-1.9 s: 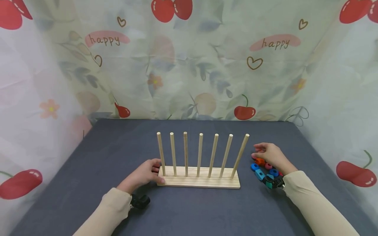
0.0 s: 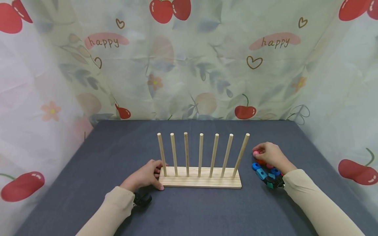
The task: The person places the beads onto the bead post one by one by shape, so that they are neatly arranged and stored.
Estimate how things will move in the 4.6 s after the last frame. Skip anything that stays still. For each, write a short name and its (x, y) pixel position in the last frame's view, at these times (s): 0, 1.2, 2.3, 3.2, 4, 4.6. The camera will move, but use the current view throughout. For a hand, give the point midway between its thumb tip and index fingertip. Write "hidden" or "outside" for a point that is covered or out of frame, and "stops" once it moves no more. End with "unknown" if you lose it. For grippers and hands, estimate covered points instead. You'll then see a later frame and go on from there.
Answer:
pink round bead: (256, 153) (233, 113) (188, 129) (186, 137) (187, 153) (187, 163)
right hand: (250, 152) (230, 112) (186, 127) (186, 134) (186, 150) (187, 159)

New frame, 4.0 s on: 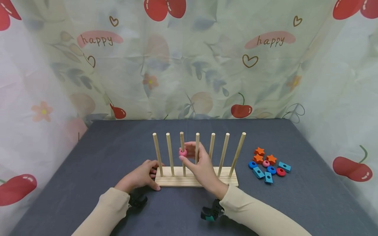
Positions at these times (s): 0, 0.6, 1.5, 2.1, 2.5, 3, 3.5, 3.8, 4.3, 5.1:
pink round bead: (183, 153) (184, 163) (185, 172) stops
right hand: (182, 149) (183, 159) (184, 166) (184, 167) (185, 168) (190, 171) (201, 174) (214, 170) (245, 154) (259, 150)

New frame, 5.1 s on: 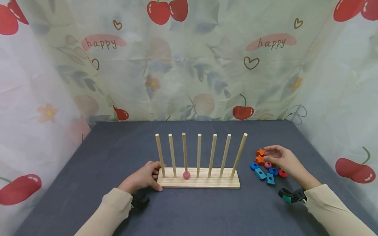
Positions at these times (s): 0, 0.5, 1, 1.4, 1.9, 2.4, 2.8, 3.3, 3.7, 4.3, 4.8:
pink round bead: (268, 165) (267, 165) (268, 165) (268, 165) (267, 156) (266, 131) (256, 123) (230, 124) (208, 128) (192, 127) (187, 131)
right hand: (260, 152) (263, 162) (263, 163) (263, 163) (262, 154) (260, 130) (252, 121) (229, 124) (208, 128) (191, 127) (186, 130)

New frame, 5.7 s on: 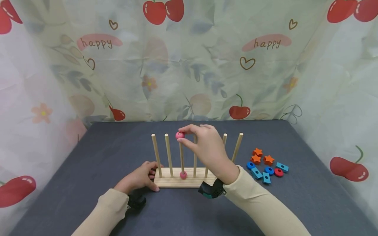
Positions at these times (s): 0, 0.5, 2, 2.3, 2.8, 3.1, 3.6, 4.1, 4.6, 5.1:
pink round bead: (180, 136) (180, 136) (181, 155) (182, 164) (183, 171) stops
right hand: (179, 136) (178, 137) (182, 153) (183, 160) (183, 167) (184, 168) (183, 168) (190, 171) (200, 180) (229, 168)

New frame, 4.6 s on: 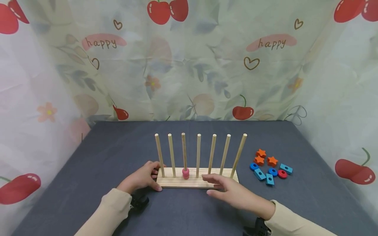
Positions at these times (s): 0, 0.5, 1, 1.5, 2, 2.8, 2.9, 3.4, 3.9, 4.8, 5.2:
blue ring bead: (254, 167) (254, 167) (254, 167) (254, 167) (254, 167) (252, 166) (252, 166) (252, 166) (254, 147) (231, 125) (208, 130)
right hand: (203, 180) (232, 169) (259, 159) (256, 161) (251, 163) (249, 165) (248, 165) (248, 163) (249, 144) (229, 126) (207, 129)

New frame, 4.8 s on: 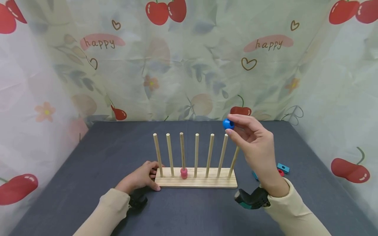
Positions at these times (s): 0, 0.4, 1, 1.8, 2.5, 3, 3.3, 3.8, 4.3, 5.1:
blue ring bead: (228, 125) (206, 129) (198, 133) (196, 148) (196, 168) (196, 173) stops
right hand: (227, 125) (205, 129) (196, 133) (196, 144) (196, 164) (196, 169) (196, 170) (196, 170) (196, 170) (208, 176)

